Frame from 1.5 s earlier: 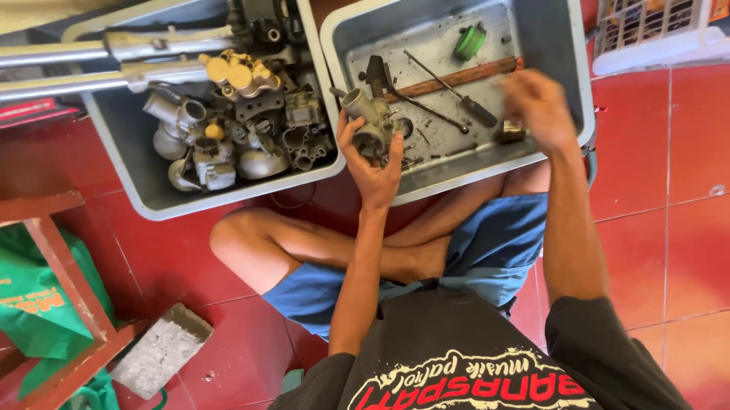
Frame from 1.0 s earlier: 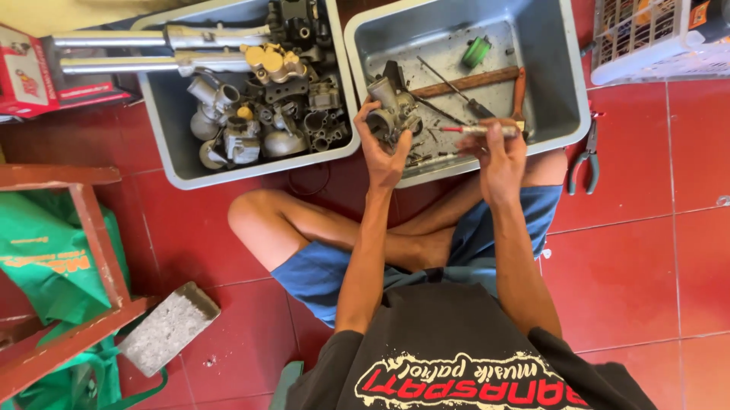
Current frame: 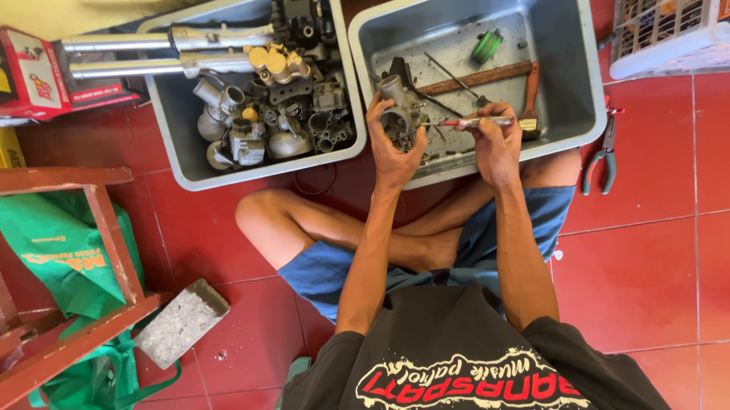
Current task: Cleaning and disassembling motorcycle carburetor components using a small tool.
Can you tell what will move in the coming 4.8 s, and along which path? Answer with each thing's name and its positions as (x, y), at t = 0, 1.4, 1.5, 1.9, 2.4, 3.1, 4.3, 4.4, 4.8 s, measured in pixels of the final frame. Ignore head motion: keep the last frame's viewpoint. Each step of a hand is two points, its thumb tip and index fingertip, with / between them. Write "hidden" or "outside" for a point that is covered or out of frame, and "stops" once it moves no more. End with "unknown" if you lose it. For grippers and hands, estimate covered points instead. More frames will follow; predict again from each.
gray metal carburetor body: (399, 114) (416, 120) (414, 121) (408, 120) (418, 121) stops
small silver and red screwdriver: (474, 122) (491, 132) (491, 131) (485, 129) (480, 131) (463, 161) hidden hidden hidden
left hand: (424, 124)/(392, 98) (438, 135)/(414, 100) (435, 133)/(412, 99) (435, 133)/(438, 116) (441, 134)/(448, 130) (439, 138)/(417, 103) (435, 134)/(424, 107) (437, 137)/(425, 108) (438, 140)/(429, 109)
right hand: (484, 118)/(486, 112) (528, 110)/(491, 124) (526, 109)/(488, 128) (524, 94)/(515, 76) (493, 103)/(496, 116) (460, 151)/(453, 125) (452, 138)/(442, 138) (452, 138)/(442, 139) (460, 142)/(463, 144)

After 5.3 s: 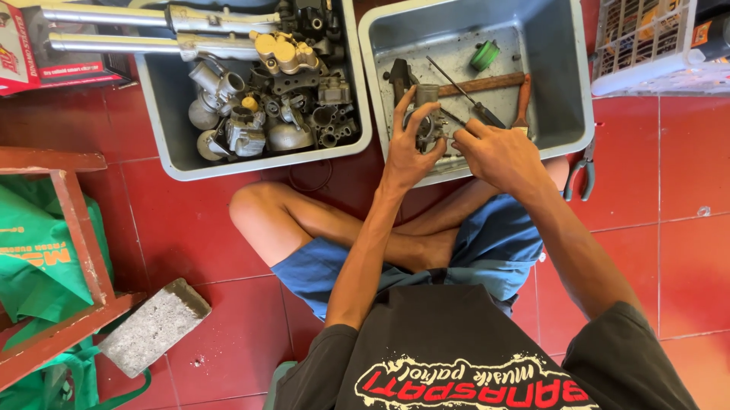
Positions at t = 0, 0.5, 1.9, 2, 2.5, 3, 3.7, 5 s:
gray metal carburetor body: (427, 121) (426, 120) (428, 124) (427, 120) (423, 106) stops
left hand: (443, 137)/(440, 103) (443, 134)/(435, 103) (443, 142)/(444, 101) (441, 143)/(427, 88) (438, 127)/(421, 82) (443, 111)/(423, 83) (443, 112)/(428, 86) (442, 114)/(429, 87)
right hand: (463, 140)/(467, 141) (457, 139)/(455, 140) (452, 144)/(456, 155) (449, 143)/(454, 157) (448, 130)/(441, 119) (464, 117)/(460, 114) (456, 120)/(455, 115) (459, 121)/(454, 116)

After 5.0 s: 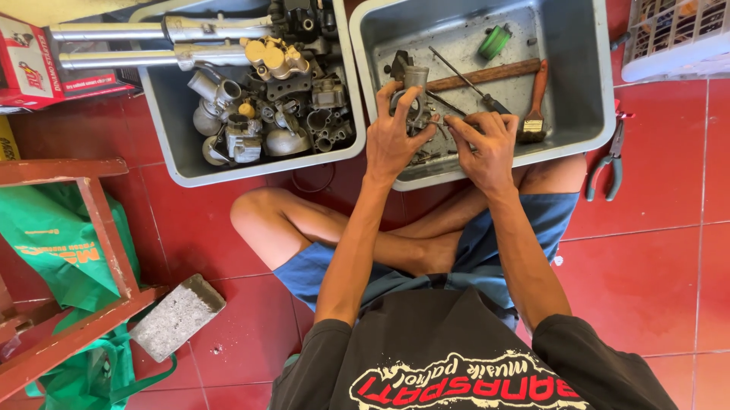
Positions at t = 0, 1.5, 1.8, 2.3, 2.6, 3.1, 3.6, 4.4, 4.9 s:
gray metal carburetor body: (413, 105) (412, 168) (425, 186) (409, 176) (417, 196) (423, 209) (420, 210) (415, 210) (413, 215)
small silver and red screwdriver: hidden (445, 200) (483, 254) (504, 198) (504, 247) (532, 203) (518, 218) (490, 244) (531, 208)
left hand: (435, 115)/(419, 88) (433, 173)/(407, 154) (446, 192)/(425, 174) (435, 203)/(377, 153) (430, 222)/(391, 158) (447, 242)/(409, 170) (441, 233)/(408, 174) (451, 234)/(410, 173) (445, 238)/(403, 175)
right hand: (451, 122)/(445, 117) (448, 215)/(447, 201) (464, 211)/(460, 233) (501, 213)/(509, 186) (522, 237)/(503, 239) (517, 217)/(492, 199) (490, 236)/(475, 213) (442, 252)/(459, 224) (513, 223)/(498, 200)

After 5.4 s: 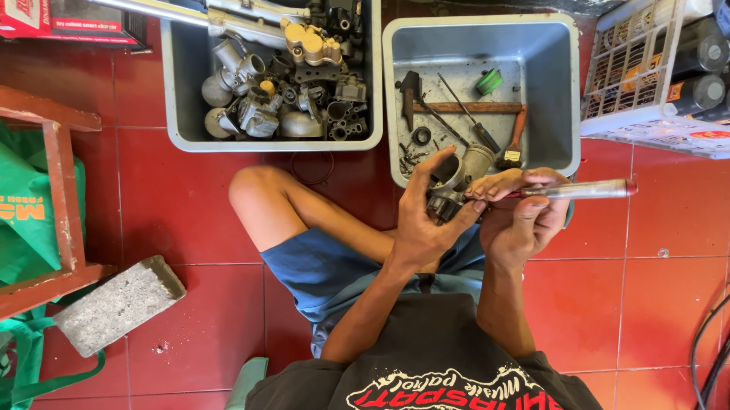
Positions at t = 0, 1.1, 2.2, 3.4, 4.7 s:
gray metal carburetor body: (457, 182) (449, 177) (419, 124) (437, 140) (412, 150)
small silver and red screwdriver: (561, 190) (549, 222) hidden hidden hidden
left hand: (485, 204)/(454, 147) (483, 201)/(430, 136) (414, 133)/(390, 110) (454, 163)/(419, 132) (436, 190)/(392, 169)
right hand: (546, 201)/(529, 178) (539, 213)/(511, 209) (452, 184)/(444, 167) (482, 189)/(462, 188) (452, 201)/(444, 177)

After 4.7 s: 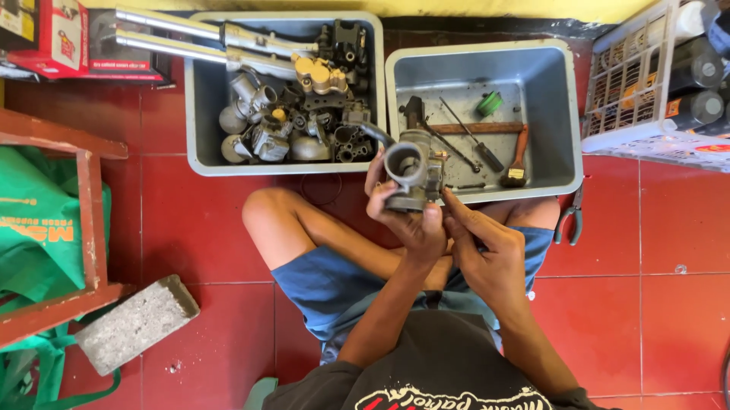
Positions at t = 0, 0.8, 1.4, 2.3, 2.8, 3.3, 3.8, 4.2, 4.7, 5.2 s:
gray metal carburetor body: (413, 171) (426, 159) (428, 166) (439, 175) (442, 181) (449, 194) (455, 194) (451, 187) (466, 199) (428, 166)
small silver and red screwdriver: hidden hidden hidden hidden hidden hidden (529, 262) (533, 272) (536, 283) (587, 200)
left hand: (436, 207)/(395, 188) (403, 174)/(395, 148) (443, 190)/(415, 158) (472, 217)/(415, 163) (467, 225)/(426, 170) (476, 238)/(446, 190) (479, 242)/(452, 187) (481, 229)/(448, 180) (480, 246)/(462, 198) (452, 218)/(410, 153)
right hand: (453, 218)/(444, 195) (463, 206)/(459, 194) (494, 200)/(468, 202) (482, 211)/(470, 209) (517, 234)/(478, 200) (482, 232)/(472, 243) (487, 227)/(481, 245) (503, 221)/(486, 214) (487, 229)/(490, 249) (607, 182)/(599, 125)

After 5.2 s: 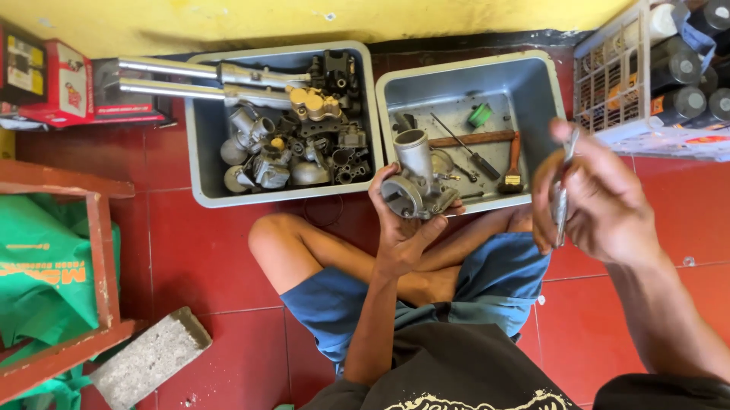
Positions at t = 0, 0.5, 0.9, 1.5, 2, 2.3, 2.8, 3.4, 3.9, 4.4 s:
gray metal carburetor body: (416, 178) (420, 177) (427, 180) (431, 186) (427, 189) (424, 186) (426, 189) (441, 201) (411, 183) (408, 177)
small silver and red screwdriver: (562, 191) (474, 216) hidden hidden hidden hidden hidden hidden hidden hidden
left hand: (445, 224)/(398, 167) (450, 219)/(401, 168) (454, 219)/(410, 168) (460, 227)/(418, 174) (456, 231)/(415, 181) (458, 224)/(406, 176) (458, 227)/(411, 181) (461, 241)/(436, 195) (440, 220)/(390, 167) (447, 217)/(393, 167)
right hand: (577, 173)/(561, 124) (486, 227)/(454, 202) (499, 225)/(460, 200) (515, 231)/(470, 199) (471, 229)/(457, 238) (484, 220)/(464, 211) (504, 227)/(464, 198) (473, 237)/(475, 255) (474, 217)/(463, 201) (465, 212)/(447, 209)

